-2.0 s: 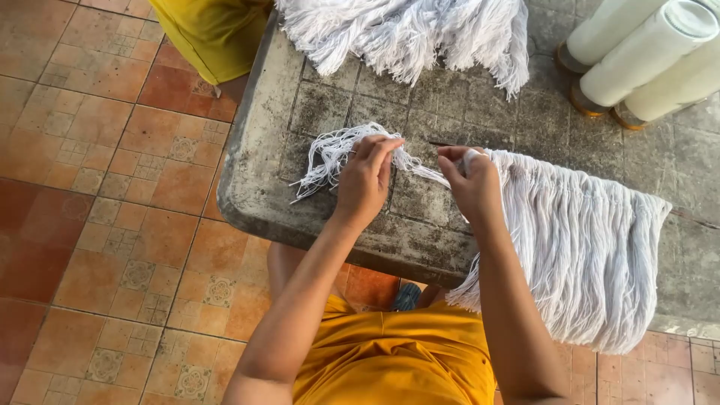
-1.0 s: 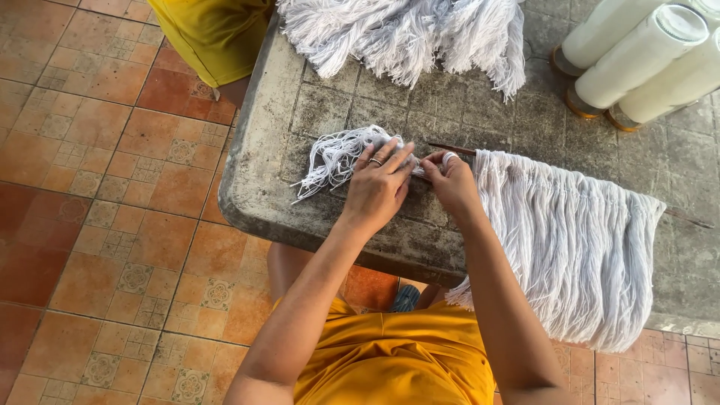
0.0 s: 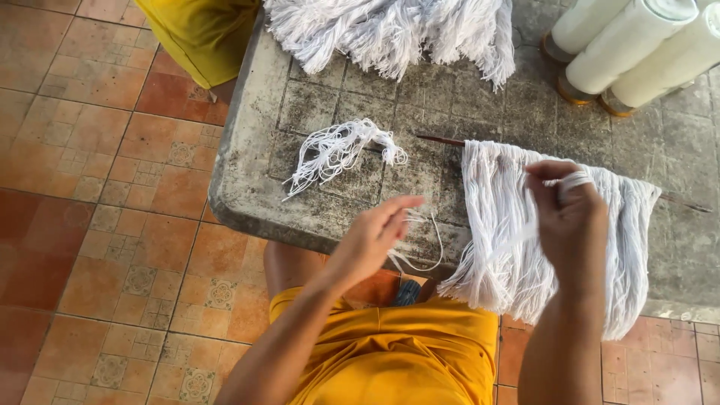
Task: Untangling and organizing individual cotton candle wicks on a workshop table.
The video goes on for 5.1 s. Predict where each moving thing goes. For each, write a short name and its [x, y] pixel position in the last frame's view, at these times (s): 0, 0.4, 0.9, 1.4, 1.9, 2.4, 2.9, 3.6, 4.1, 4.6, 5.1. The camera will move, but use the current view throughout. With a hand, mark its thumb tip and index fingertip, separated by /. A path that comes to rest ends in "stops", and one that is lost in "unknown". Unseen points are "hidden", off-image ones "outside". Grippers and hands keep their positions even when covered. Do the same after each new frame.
bunch of looped white cotton wicks: [568, 186] [443, 212] [551, 192] [402, 197] [406, 192] [397, 193] [484, 187] [430, 191] [467, 211] [480, 205] [466, 214]
single white cotton wick: [430, 234] [414, 253] [427, 202] [440, 199] [434, 201] [430, 200] [413, 199] [390, 204] [355, 228] [387, 214] [432, 221]
left hand: [401, 223]/[424, 205] [403, 226]/[426, 206] [356, 216]/[363, 195] [365, 206]/[359, 201] [340, 196]/[335, 199] [347, 212]/[340, 212] [386, 219]/[400, 223] [380, 207]/[384, 206] [406, 219]/[411, 213] [442, 267]/[435, 267] [430, 215]/[431, 214]
right hand: [532, 178]/[530, 172] [417, 221]/[410, 221] [516, 190]/[519, 195] [377, 210]/[380, 199] [381, 203]/[388, 203] [367, 213]/[374, 200] [440, 176]/[443, 179] [393, 207]/[394, 201] [419, 231]/[424, 226] [434, 210]/[442, 208] [436, 227]/[437, 226]

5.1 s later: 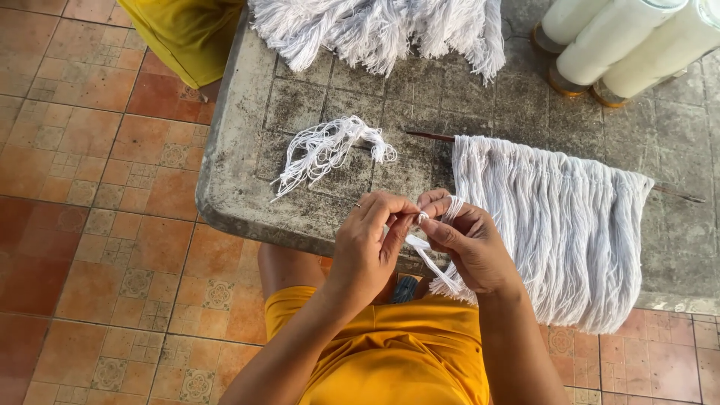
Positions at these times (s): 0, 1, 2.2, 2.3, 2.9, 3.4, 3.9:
bunch of looped white cotton wicks: [452, 210] [451, 215] [453, 217] [453, 218] [522, 208] [475, 196] [485, 292]
single white cotton wick: [416, 219] [396, 211] hidden hidden hidden hidden hidden
single white cotton wick: hidden hidden hidden hidden hidden [393, 155] [410, 229]
left hand: [413, 213]/[414, 213] [381, 205]/[385, 212] [429, 229]/[420, 226] [435, 236]/[408, 213] [369, 162]/[376, 144] [386, 167]/[387, 140] [383, 158]/[372, 122]
right hand: [422, 225]/[423, 223] [415, 217]/[413, 216] [486, 195]/[434, 171] [485, 197]/[436, 175] [565, 171]/[564, 184] [394, 155]/[397, 153] [511, 365]/[524, 354]

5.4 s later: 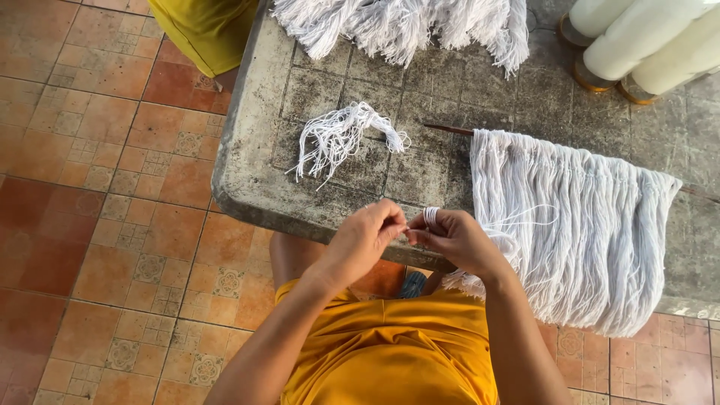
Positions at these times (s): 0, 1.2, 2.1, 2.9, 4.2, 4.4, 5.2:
bunch of looped white cotton wicks: [432, 216] [455, 203] [444, 213] [531, 205] [447, 178] [446, 183] [475, 201]
single white cotton wick: [495, 223] [491, 222] [494, 223] [453, 187] [399, 194] [403, 211] [385, 213]
left hand: [403, 234]/[399, 230] [409, 226]/[410, 220] [417, 212]/[416, 211] [395, 207]/[403, 212] [389, 205]/[391, 202] [402, 234]/[411, 232] [435, 243]/[430, 238]
right hand: [412, 240]/[408, 238] [435, 199]/[428, 202] [417, 223]/[418, 223] [530, 163]/[530, 178] [414, 188]/[414, 185] [398, 200]/[396, 195] [428, 202]/[433, 200]

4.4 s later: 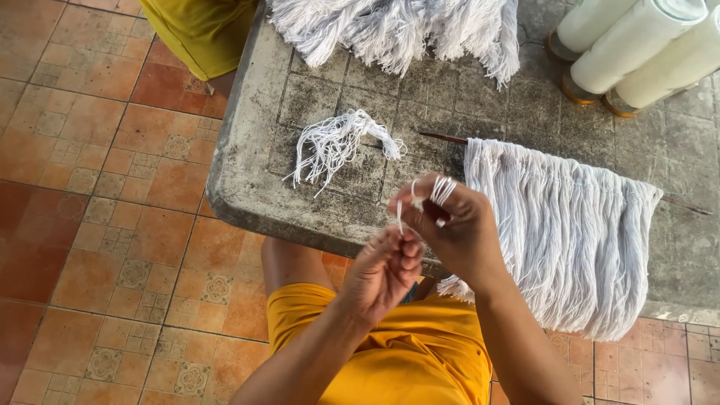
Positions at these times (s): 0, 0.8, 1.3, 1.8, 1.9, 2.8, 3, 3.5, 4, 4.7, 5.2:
bunch of looped white cotton wicks: [442, 191] [469, 209] [425, 265] [419, 267] [421, 267] [427, 264] [419, 250] [419, 235] [421, 238] [454, 199] [458, 198]
single white cotton wick: [399, 218] [381, 220] [414, 220] [417, 220] [415, 224] [404, 208] [405, 215] hidden hidden hidden hidden
left hand: [397, 240]/[406, 239] [430, 250]/[426, 245] [412, 216]/[409, 220] [415, 221]/[413, 218] [407, 218]/[404, 220] [414, 236]/[410, 239] [406, 232]/[400, 236] [431, 233]/[424, 226] [431, 232]/[412, 205] [384, 158]/[391, 129] [394, 170]/[392, 135]
right hand: [395, 207]/[392, 203] [424, 209]/[428, 208] [424, 231]/[422, 228] [427, 218]/[420, 223] [428, 219]/[420, 224] [415, 240]/[413, 235] [418, 242]/[417, 242] [460, 210]/[427, 208] [458, 206]/[434, 198] [430, 159]/[426, 159] [445, 165]/[443, 169]

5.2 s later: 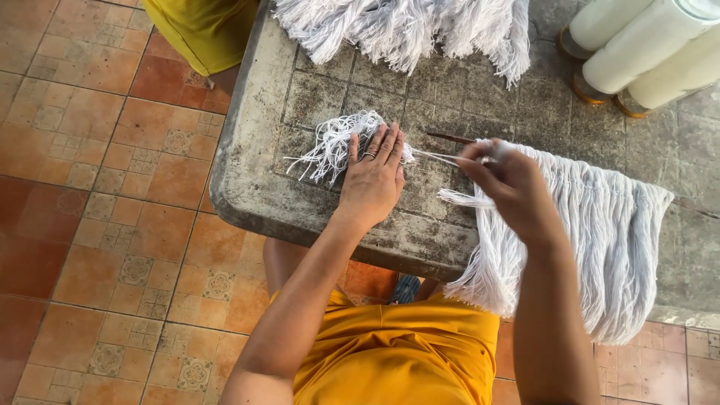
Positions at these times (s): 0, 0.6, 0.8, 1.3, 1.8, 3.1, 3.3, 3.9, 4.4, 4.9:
bunch of looped white cotton wicks: [472, 200] [511, 238] [546, 242] [479, 234] [467, 231] [472, 229] [471, 228] [468, 236] [458, 227] [464, 225]
single white cotton wick: [433, 156] [464, 212] [454, 211] [429, 209] [439, 208] [442, 208] [441, 208] [438, 208] [471, 206] [472, 210]
left hand: [404, 169]/[403, 133] [440, 224]/[464, 196] [373, 223]/[396, 203] [352, 208]/[349, 207] [357, 209]/[350, 210] [334, 211]/[336, 208] [325, 206]/[333, 207] [353, 218]/[346, 220] [406, 231]/[405, 214] [434, 231]/[432, 226]
right hand: [460, 166]/[457, 170] [492, 188]/[498, 183] [555, 177]/[562, 172] [393, 224]/[395, 210] [383, 212]/[387, 211] [386, 212]/[393, 213] [385, 213]/[392, 213] [376, 228]/[381, 210] [412, 223]/[411, 222] [432, 218]/[425, 213]

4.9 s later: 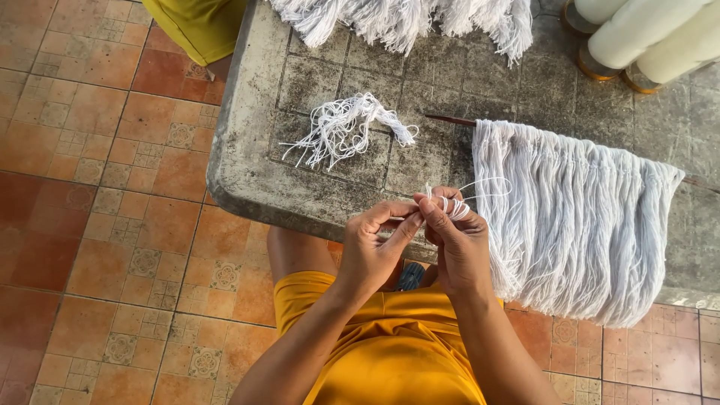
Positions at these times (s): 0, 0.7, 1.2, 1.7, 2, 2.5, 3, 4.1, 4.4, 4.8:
bunch of looped white cotton wicks: [457, 209] [457, 212] [456, 214] [456, 211] [480, 224] [525, 225] [430, 197] [454, 209] [464, 198] [456, 204]
single white cotton wick: [464, 194] [461, 194] [463, 195] [462, 194] [443, 213] [415, 193] [374, 256] [380, 221] [429, 217] [431, 216]
left hand: [424, 216]/[423, 211] [406, 213]/[404, 204] [422, 220]/[421, 220] [420, 222]/[416, 225] [405, 236]/[408, 234] [328, 196]/[320, 194] [394, 200]/[395, 200] [414, 212]/[424, 201] [434, 227]/[424, 222] [423, 208]/[421, 210]
right hand: [423, 203]/[417, 198] [428, 205]/[420, 203] [423, 210]/[417, 209] [421, 209]/[417, 212] [527, 175]/[510, 176] [550, 181]/[553, 194] [397, 213]/[398, 202] [418, 219]/[425, 217] [422, 206]/[429, 205] [439, 216]/[441, 222]

